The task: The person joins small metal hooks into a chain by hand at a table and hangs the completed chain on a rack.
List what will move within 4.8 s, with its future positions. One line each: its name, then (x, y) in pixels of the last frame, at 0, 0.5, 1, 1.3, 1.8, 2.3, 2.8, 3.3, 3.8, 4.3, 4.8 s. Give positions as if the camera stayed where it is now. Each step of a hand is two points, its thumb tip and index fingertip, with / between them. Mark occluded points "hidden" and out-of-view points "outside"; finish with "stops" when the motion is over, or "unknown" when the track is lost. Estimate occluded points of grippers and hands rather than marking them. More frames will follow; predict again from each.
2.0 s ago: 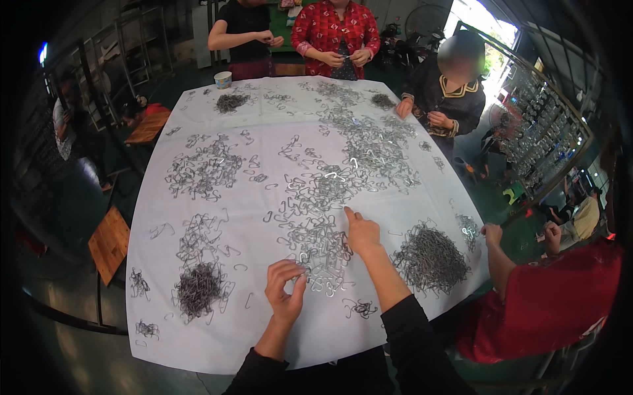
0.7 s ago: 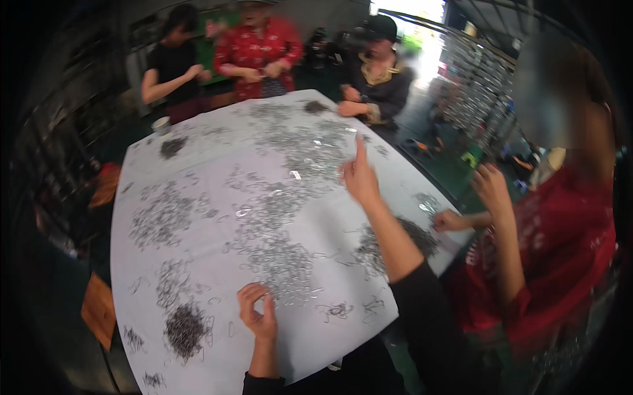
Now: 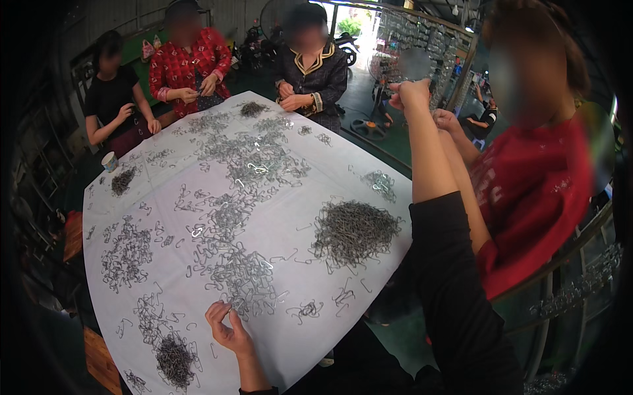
chain of small metal hooks: (229, 307) (231, 306) (230, 308) (230, 308) (230, 308) (228, 310) (226, 309) (250, 284) (278, 287) (282, 285) (240, 312)
left hand: (232, 311)/(229, 308) (233, 311)/(229, 309) (234, 311)/(231, 310) (234, 311)/(230, 310) (233, 310)/(230, 308) (233, 312)/(230, 309) (230, 314)/(227, 310) (252, 290)/(250, 283) (279, 292)/(277, 287) (283, 292)/(280, 286) (242, 316)/(238, 311)
right hand: (400, 87)/(425, 83) (396, 92)/(424, 84) (391, 98)/(421, 90) (392, 101)/(420, 93) (399, 84)/(398, 86) (339, 162)/(325, 149) outside (351, 331)/(327, 328) (341, 278)/(337, 261) (308, 311)/(296, 275) (333, 234)/(326, 225)

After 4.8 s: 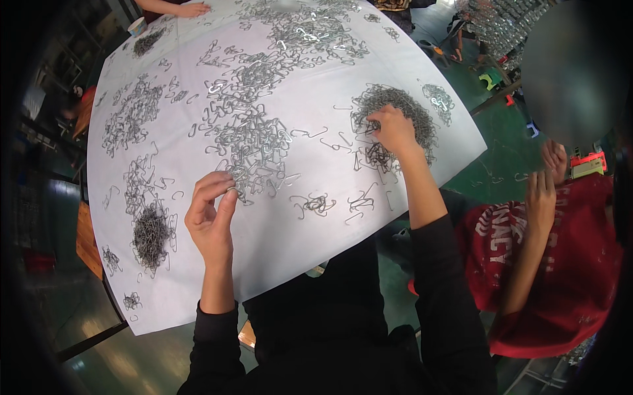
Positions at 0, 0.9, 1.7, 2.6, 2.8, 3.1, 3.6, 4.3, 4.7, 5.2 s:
chain of small metal hooks: (234, 187) (298, 178) (415, 216) (375, 260) (373, 259) (381, 251) (368, 252) (349, 253) stops
thin dark wire hook: (372, 120) (325, 169) hidden hidden hidden hidden hidden hidden hidden hidden
flat silver hook: hidden hidden (276, 177) (358, 215) (382, 239) (384, 250) hidden hidden hidden hidden
thin dark wire hook: hidden hidden hidden hidden hidden hidden hidden (339, 156) (353, 254) hidden
left hand: (235, 192)/(232, 185) (298, 187)/(294, 175) (282, 187)/(277, 173) (349, 215)/(352, 209) (374, 240)/(378, 235) (375, 254)/(380, 247) (356, 256)/(364, 251) (345, 257)/(349, 251) stops
right hand: (375, 131)/(371, 117) (331, 172)/(325, 173) (414, 223)/(415, 216) (390, 263)/(388, 257) (387, 260)/(389, 250) (376, 262)/(379, 253) (379, 237)/(376, 230) (337, 163)/(340, 163) (356, 253)/(354, 249) (357, 249)/(357, 246)

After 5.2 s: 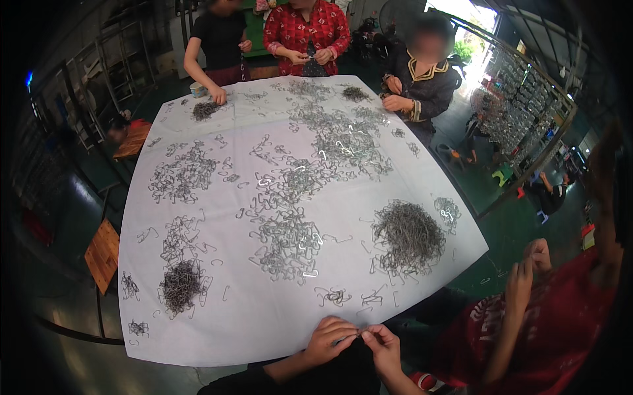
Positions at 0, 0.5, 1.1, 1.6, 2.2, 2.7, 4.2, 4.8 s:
flat silver hook: hidden hidden hidden hidden hidden (305, 249) (338, 258) (379, 330)
left hand: (354, 338)/(356, 332) (353, 339)/(356, 333) (354, 338)/(356, 333) (356, 341)/(357, 334) (349, 334)/(353, 324) (303, 256)/(303, 246) (337, 259)/(339, 249) (374, 334)/(381, 323)
right hand: (364, 333)/(364, 331) (362, 336)/(363, 333) (367, 335)/(368, 334) (367, 337)/(371, 335) (372, 342)/(376, 340) (372, 341)/(377, 340) (364, 340)/(369, 338) (368, 341)/(371, 337)

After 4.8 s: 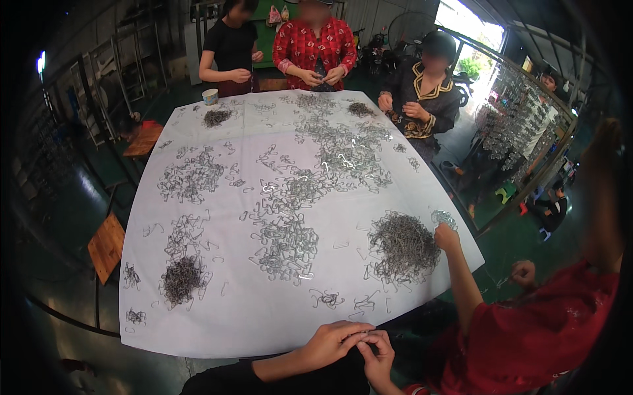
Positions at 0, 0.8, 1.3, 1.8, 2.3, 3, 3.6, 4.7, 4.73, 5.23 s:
thin dark wire hook: hidden hidden hidden hidden hidden hidden (363, 254) (360, 343) (359, 343) hidden
left hand: (364, 336)/(371, 325) (359, 345)/(369, 335) (360, 342)/(367, 333) (372, 343)/(378, 336) (358, 344)/(361, 335) (354, 348)/(355, 341) (344, 342)/(347, 338) (352, 346)/(353, 342) (353, 346)/(353, 342) (358, 349)/(357, 342)
right hand: (358, 343)/(361, 340) (356, 346)/(362, 344) (360, 344)/(362, 341) (364, 337)/(363, 336) (353, 344)/(352, 343) (345, 349)/(349, 345) (369, 265)/(371, 262) (361, 345)/(361, 344) (361, 345)/(361, 344) (366, 344)/(369, 342)

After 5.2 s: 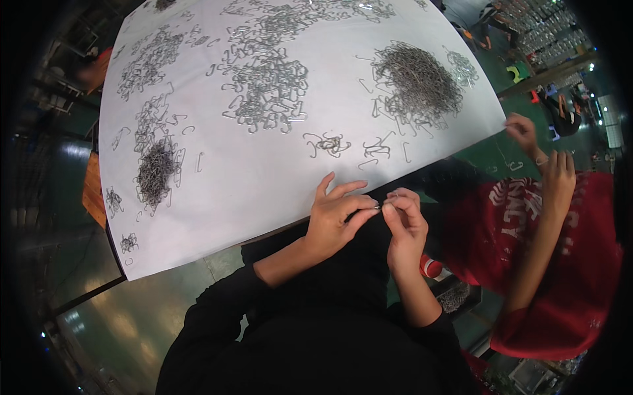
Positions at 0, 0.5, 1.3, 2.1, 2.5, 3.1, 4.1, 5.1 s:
chain of small metal hooks: (380, 207) (372, 204) (366, 204) (376, 209) (382, 212) (373, 212) (351, 212) (353, 213)
flat silver hook: (298, 118) (297, 117) (364, 186) hidden hidden hidden hidden hidden
left hand: (374, 214)/(371, 204) (289, 125)/(286, 117) (356, 182)/(367, 174) (373, 212)/(383, 202) (377, 220)/(387, 210) (364, 216)/(364, 207) (343, 217)/(342, 211) (346, 217)/(345, 212)
right hand: (384, 208)/(387, 204) (387, 208)/(392, 205) (372, 209)/(379, 205) (367, 213)/(374, 206) (376, 218)/(382, 213) (376, 215)/(381, 211) (362, 95)/(368, 92) (366, 91)/(373, 91)

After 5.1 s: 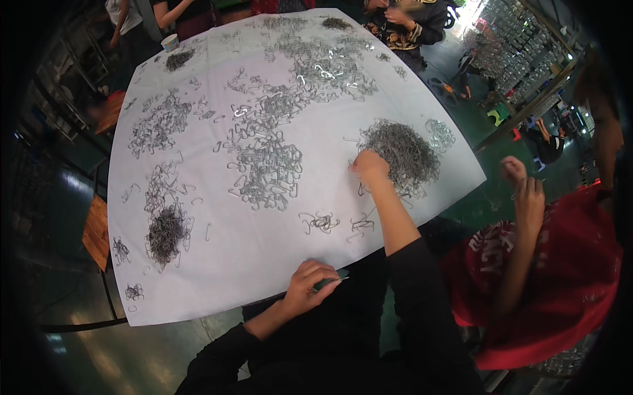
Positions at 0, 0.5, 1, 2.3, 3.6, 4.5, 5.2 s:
thin dark wire hook: (352, 164) (340, 201) (353, 226) (355, 236) (349, 278) hidden hidden
right hand: (353, 167)/(359, 167) (340, 205)/(340, 207) (355, 225)/(353, 226) (360, 237)/(361, 236) (355, 282)/(354, 279) (359, 273)/(359, 272) (367, 276)/(369, 275)

